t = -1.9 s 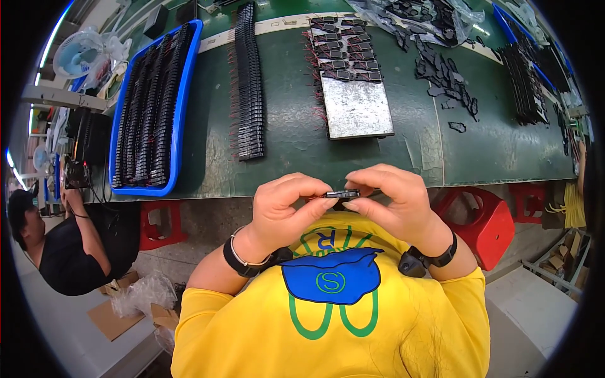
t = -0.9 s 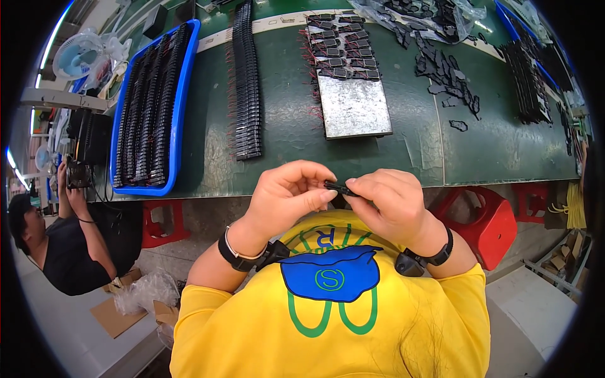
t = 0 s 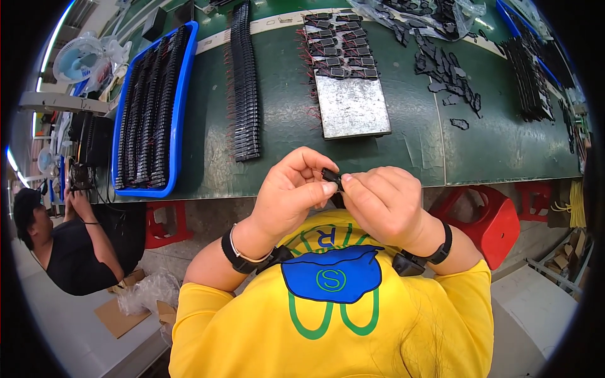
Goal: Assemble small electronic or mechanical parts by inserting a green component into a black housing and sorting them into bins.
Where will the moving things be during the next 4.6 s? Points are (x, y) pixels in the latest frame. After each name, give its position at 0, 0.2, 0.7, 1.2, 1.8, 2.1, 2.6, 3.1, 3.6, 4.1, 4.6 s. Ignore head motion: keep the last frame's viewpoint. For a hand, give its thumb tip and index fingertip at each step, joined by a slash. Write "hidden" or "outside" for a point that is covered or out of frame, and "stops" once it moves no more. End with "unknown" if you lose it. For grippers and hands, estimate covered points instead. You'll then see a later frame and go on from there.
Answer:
black housing module with red wires: (333, 178) (332, 175) (332, 172) (333, 178) (333, 192) (332, 197) (333, 193) (329, 192) (330, 188) stops
flat black plastic cover: (335, 176) (334, 174) (334, 171) (335, 176) (335, 191) (335, 195) (335, 191) (332, 190) (332, 187) (332, 180) (332, 187)
left hand: (329, 186)/(331, 166) (327, 184)/(330, 163) (327, 177)/(333, 158) (324, 179)/(331, 161) (328, 197)/(331, 184) (327, 202)/(328, 191) (328, 201)/(324, 188) (324, 203)/(326, 186) (324, 199)/(326, 177) (326, 192)/(329, 169) (327, 195)/(334, 172)
right hand: (355, 188)/(351, 181) (353, 188)/(350, 180) (350, 186)/(347, 178) (349, 186)/(350, 178) (344, 198)/(347, 188) (344, 200)/(347, 190) (343, 196)/(345, 184) (341, 201)/(342, 189) (344, 193)/(346, 185) (346, 188)/(347, 182) (341, 201)/(336, 179)

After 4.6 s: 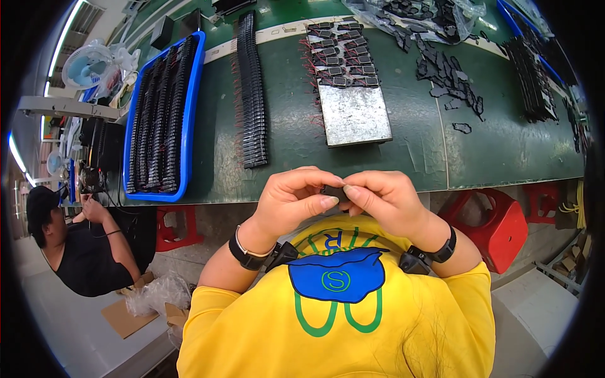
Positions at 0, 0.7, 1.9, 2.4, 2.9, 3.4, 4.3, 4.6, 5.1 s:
black housing module with red wires: (334, 193) (335, 175) (326, 180) (345, 186) (347, 184) (342, 182) (343, 174) (344, 181) (349, 185)
flat black plastic cover: (336, 193) (338, 176) (408, 157) (402, 149) stops
left hand: (331, 200)/(338, 178) (328, 183)/(334, 165) (313, 184)/(320, 168) (332, 194)/(339, 175) (331, 187)/(331, 178) (339, 199)/(344, 190) (337, 184)/(337, 166) (334, 178)/(335, 168) (328, 173)/(336, 173)
right hand: (345, 206)/(340, 185) (347, 191)/(344, 172) (415, 167)/(416, 152) (355, 197)/(356, 176) (357, 194)/(354, 181) (359, 186)/(349, 178) (359, 186)/(350, 176) (359, 190)/(349, 181) (360, 194)/(350, 172)

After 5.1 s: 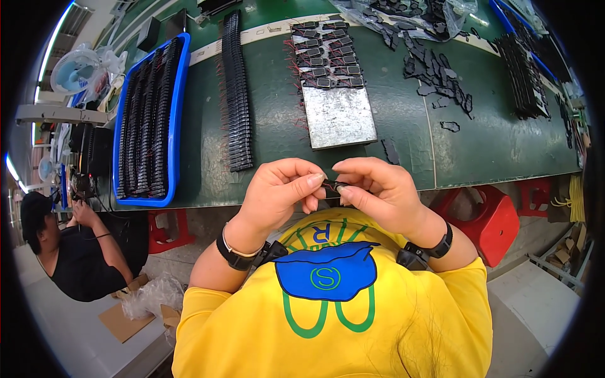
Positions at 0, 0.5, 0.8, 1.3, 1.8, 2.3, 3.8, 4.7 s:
flat black plastic cover: (389, 151) (389, 151) (396, 158) (397, 161) (336, 193) (325, 187) (324, 191) (324, 195)
left hand: (314, 175)/(322, 174) (312, 176)/(319, 174) (305, 176)/(311, 171) (304, 172)/(311, 169) (307, 174)/(315, 170) (312, 174)/(323, 172) (313, 201)/(313, 187) (322, 205)/(321, 190)
right hand: (346, 195)/(336, 174) (368, 187)/(367, 160) (391, 165)/(401, 150) (408, 165)/(407, 153) (357, 197)/(349, 180) (350, 191)/(341, 177) (338, 202)/(336, 184) (338, 202)/(339, 193)

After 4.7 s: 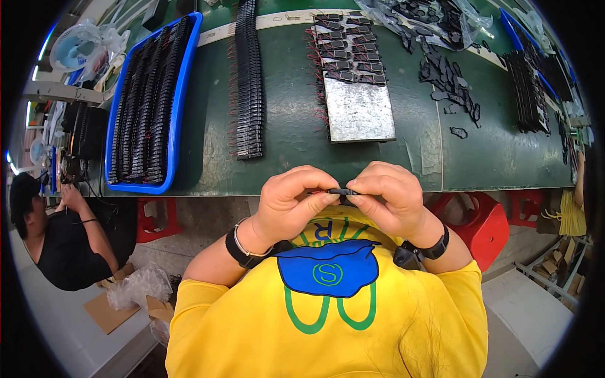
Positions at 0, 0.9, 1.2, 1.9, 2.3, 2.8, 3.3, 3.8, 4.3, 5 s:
black housing module with red wires: (342, 192) (341, 178) (342, 178) (340, 175) (339, 173) (341, 173) (340, 172) (349, 179) (341, 188) (337, 194)
flat black plastic cover: (344, 190) (344, 177) (344, 177) (340, 174) (340, 172) (342, 172) (341, 171) (349, 178) (342, 186) (339, 192)
left hand: (333, 200)/(334, 185) (336, 187)/(340, 165) (340, 185)/(342, 162) (337, 184)/(339, 162) (337, 179)/(341, 160) (338, 181)/(342, 159) (339, 177)/(341, 159) (337, 176)/(340, 164) (336, 194)/(339, 179) (330, 201)/(329, 184)
right hand: (351, 198)/(354, 189) (353, 186)/(357, 179) (352, 184)/(357, 177) (351, 183)/(355, 177) (351, 181)/(354, 178) (350, 180)/(356, 176) (350, 181)/(353, 175) (352, 184)/(357, 178) (350, 192)/(356, 182) (346, 198)/(348, 188)

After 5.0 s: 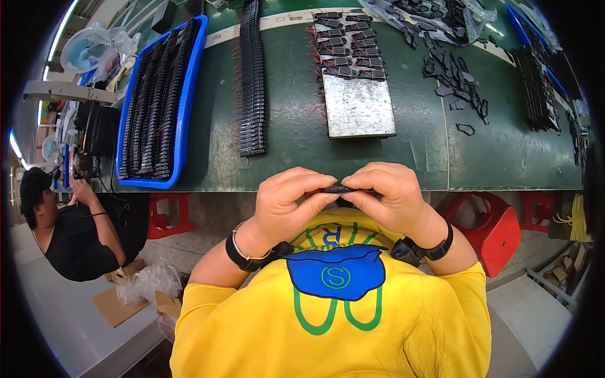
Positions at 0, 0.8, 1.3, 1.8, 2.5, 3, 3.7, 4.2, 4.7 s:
black housing module with red wires: (337, 190) (331, 187) (260, 159) (257, 157) stops
flat black plastic cover: (339, 188) (332, 185) (262, 157) (258, 155) hidden hidden hidden hidden hidden
black housing module with red wires: (341, 72) (341, 72) (341, 72) (341, 72) (337, 108) (331, 162) (336, 170) (335, 175) (335, 176)
left hand: (331, 197)/(330, 180) (317, 193)/(318, 183) (250, 167)/(244, 161) (252, 165)/(243, 154) (300, 153)/(301, 138) (321, 159)/(325, 151) (330, 185)/(331, 175) (324, 185)/(324, 175) (320, 176)/(324, 163)
right hand: (347, 195)/(348, 184) (338, 192)/(340, 181) (370, 169)/(377, 167) (390, 92)/(391, 79) (351, 119)/(351, 100) (342, 172)/(341, 155) (348, 181)/(348, 166) (344, 190)/(345, 174) (348, 189)/(349, 180)

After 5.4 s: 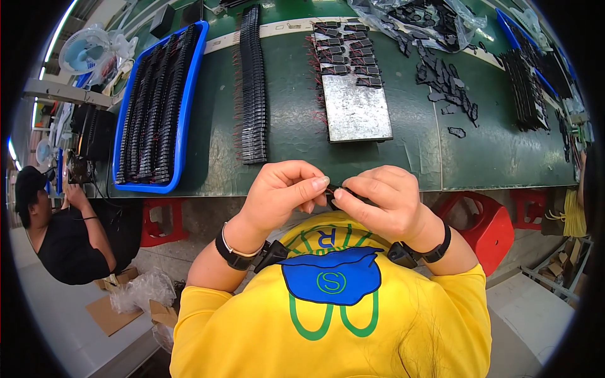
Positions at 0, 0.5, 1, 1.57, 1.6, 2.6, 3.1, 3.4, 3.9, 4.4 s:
black housing module with red wires: (334, 192) (343, 187) (325, 187) (324, 188) (323, 188) (340, 175) (335, 177) (337, 182) stops
flat black plastic cover: (457, 131) (457, 131) (459, 135) (457, 140) (457, 141) (393, 158) (329, 176) (332, 179) stops
left hand: (319, 180)/(325, 182) (324, 178)/(327, 180) (307, 176)/(309, 177) (307, 177)/(308, 178) (307, 177)/(308, 178) (317, 165)/(320, 169) (325, 168)/(328, 174) (326, 171)/(332, 178) (327, 175)/(335, 182) (331, 193)/(331, 185)
right hand: (348, 204)/(343, 195) (443, 156)/(449, 142) (456, 144)/(460, 130) (460, 150)/(458, 138) (460, 150)/(458, 138) (444, 165)/(450, 151) (354, 191)/(349, 172) (357, 192)/(353, 173) (356, 192)/(352, 174) (351, 192)/(347, 174)

